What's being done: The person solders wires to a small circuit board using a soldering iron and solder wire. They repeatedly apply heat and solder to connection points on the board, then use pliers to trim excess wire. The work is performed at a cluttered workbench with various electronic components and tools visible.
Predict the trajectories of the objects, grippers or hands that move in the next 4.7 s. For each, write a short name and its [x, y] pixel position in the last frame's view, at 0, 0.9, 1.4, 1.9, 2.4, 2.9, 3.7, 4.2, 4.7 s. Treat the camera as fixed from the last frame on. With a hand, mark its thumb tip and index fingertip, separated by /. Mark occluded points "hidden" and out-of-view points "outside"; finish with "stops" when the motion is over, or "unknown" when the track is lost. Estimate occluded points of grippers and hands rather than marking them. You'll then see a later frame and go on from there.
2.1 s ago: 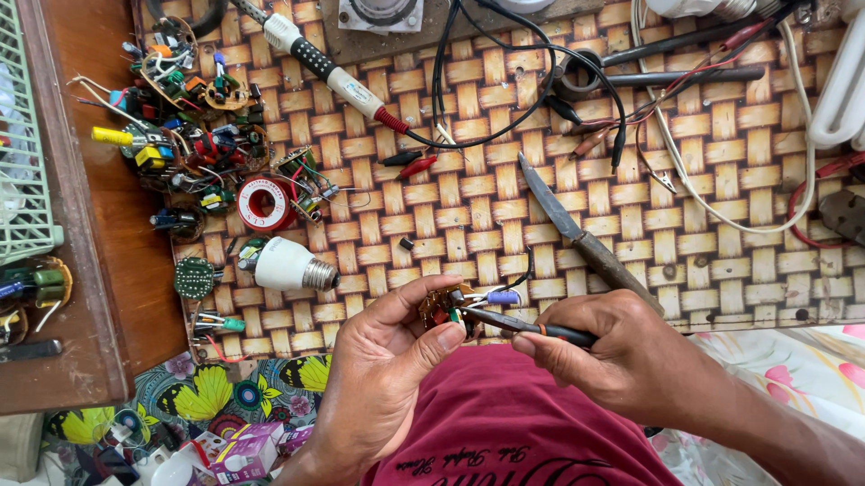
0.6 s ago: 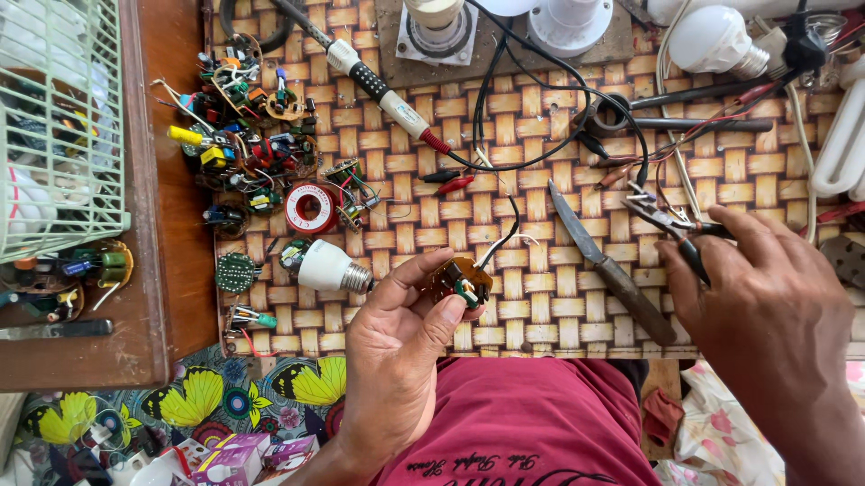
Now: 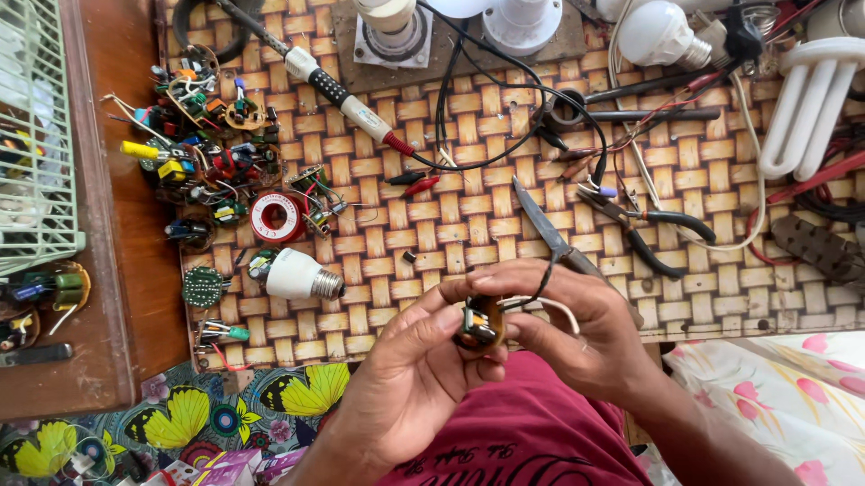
small round circuit board with two wires: [480, 323] [448, 286] [352, 246] [202, 185] [164, 182] [171, 229] [295, 253] [353, 249] [351, 250]
soldering iron with black and white handle: [312, 73] [312, 73] [312, 73] [312, 73] [313, 79] [348, 104] [411, 193] [431, 188] [431, 190]
left hand: [457, 314]/[484, 288] [428, 309]/[425, 272] [364, 270]/[302, 218] [235, 198]/[165, 159] [205, 201]/[125, 166] [209, 240]/[137, 213] [339, 264]/[256, 218] [367, 261]/[314, 214] [368, 258]/[311, 223]
right hand: [506, 322]/[484, 289] [491, 281]/[480, 265] [425, 255]/[406, 232] [323, 122]/[316, 90] [291, 113]/[300, 68] [325, 138]/[334, 94] [371, 237]/[368, 225] [392, 230]/[397, 213] [390, 232]/[395, 212]

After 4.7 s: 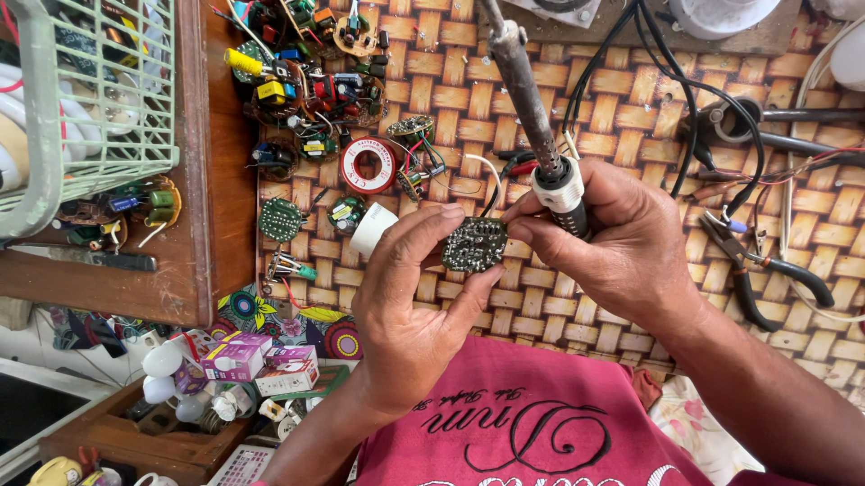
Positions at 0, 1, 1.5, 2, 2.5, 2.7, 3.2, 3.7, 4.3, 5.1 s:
small round circuit board with two wires: [474, 244] [350, 201] [359, 196] [367, 194] stops
soldering iron with black and white handle: [558, 185] [586, 211] [581, 217] [578, 216] [574, 218] stops
left hand: [494, 261]/[454, 218] [394, 213]/[310, 169] [401, 215]/[319, 163] [407, 209]/[334, 162] [409, 216]/[341, 160] [405, 215]/[343, 161] [404, 219]/[344, 163] [407, 217]/[343, 160] [408, 220]/[341, 160] [409, 219]/[332, 161]
right hand: [514, 230]/[525, 209] [577, 234]/[593, 179] [565, 233]/[574, 187] [565, 231]/[572, 189] [558, 232]/[570, 195] [558, 232]/[572, 201] [554, 233]/[567, 203] [556, 231]/[573, 202] stops

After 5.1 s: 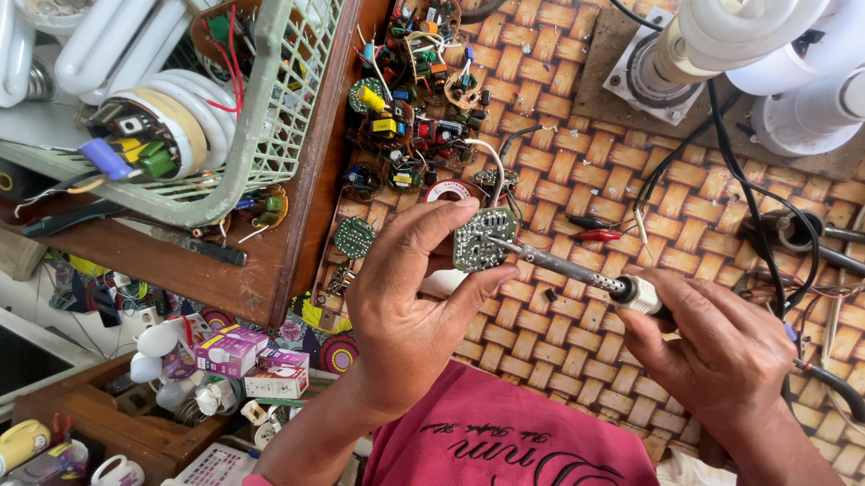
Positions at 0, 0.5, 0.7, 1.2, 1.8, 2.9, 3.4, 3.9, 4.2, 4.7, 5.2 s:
small round circuit board with two wires: [484, 240] [485, 239] [485, 239] [484, 238] [484, 237] [500, 286] [485, 254] [486, 244] [485, 240] stops
left hand: [512, 269]/[466, 209] [511, 265]/[467, 211] [511, 264]/[467, 212] [511, 264]/[467, 212] [487, 263]/[472, 215] [476, 336]/[479, 329] [475, 295]/[463, 285] [482, 281]/[455, 239] [482, 277]/[453, 232] stops

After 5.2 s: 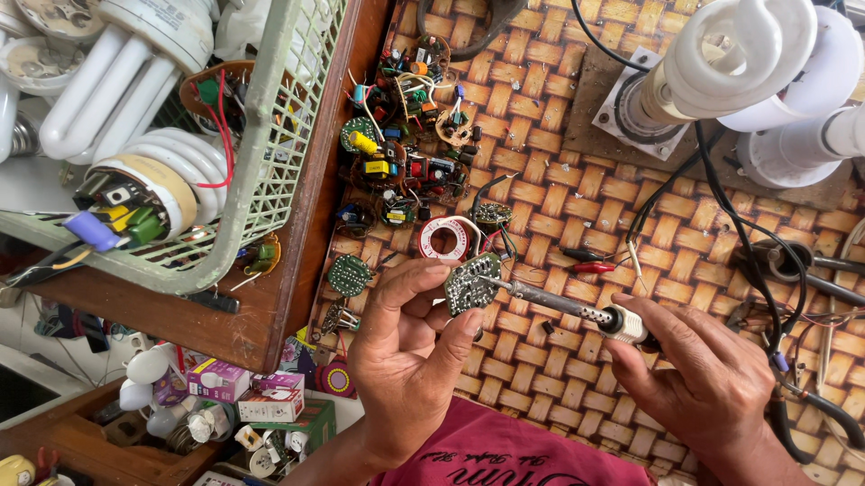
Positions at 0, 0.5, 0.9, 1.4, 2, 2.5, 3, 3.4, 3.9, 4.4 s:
small round circuit board with two wires: [472, 283] [472, 282] [470, 279] [469, 277] [458, 267] [452, 277] [459, 301] [462, 352] [413, 316] [466, 393]
soldering iron with black and white handle: [623, 323] [621, 324] [619, 322] [619, 326] [622, 337] [651, 347] [687, 287] [649, 268] [589, 199] [539, 165]
left hand: [472, 320]/[442, 278] [473, 317]/[443, 277] [469, 314]/[442, 273] [462, 306]/[447, 271] [452, 297]/[442, 266] [452, 309]/[429, 273] [452, 336]/[427, 280] [456, 390]/[429, 323] [410, 349]/[389, 293] [473, 399]/[461, 385]
right hand: [613, 335]/[628, 299] [613, 334]/[625, 301] [610, 333]/[622, 296] [609, 335]/[626, 302] [598, 349]/[640, 321] [620, 339]/[673, 330] [666, 305]/[704, 273] [638, 302]/[664, 247] [590, 246]/[600, 178] [554, 199]/[556, 146]

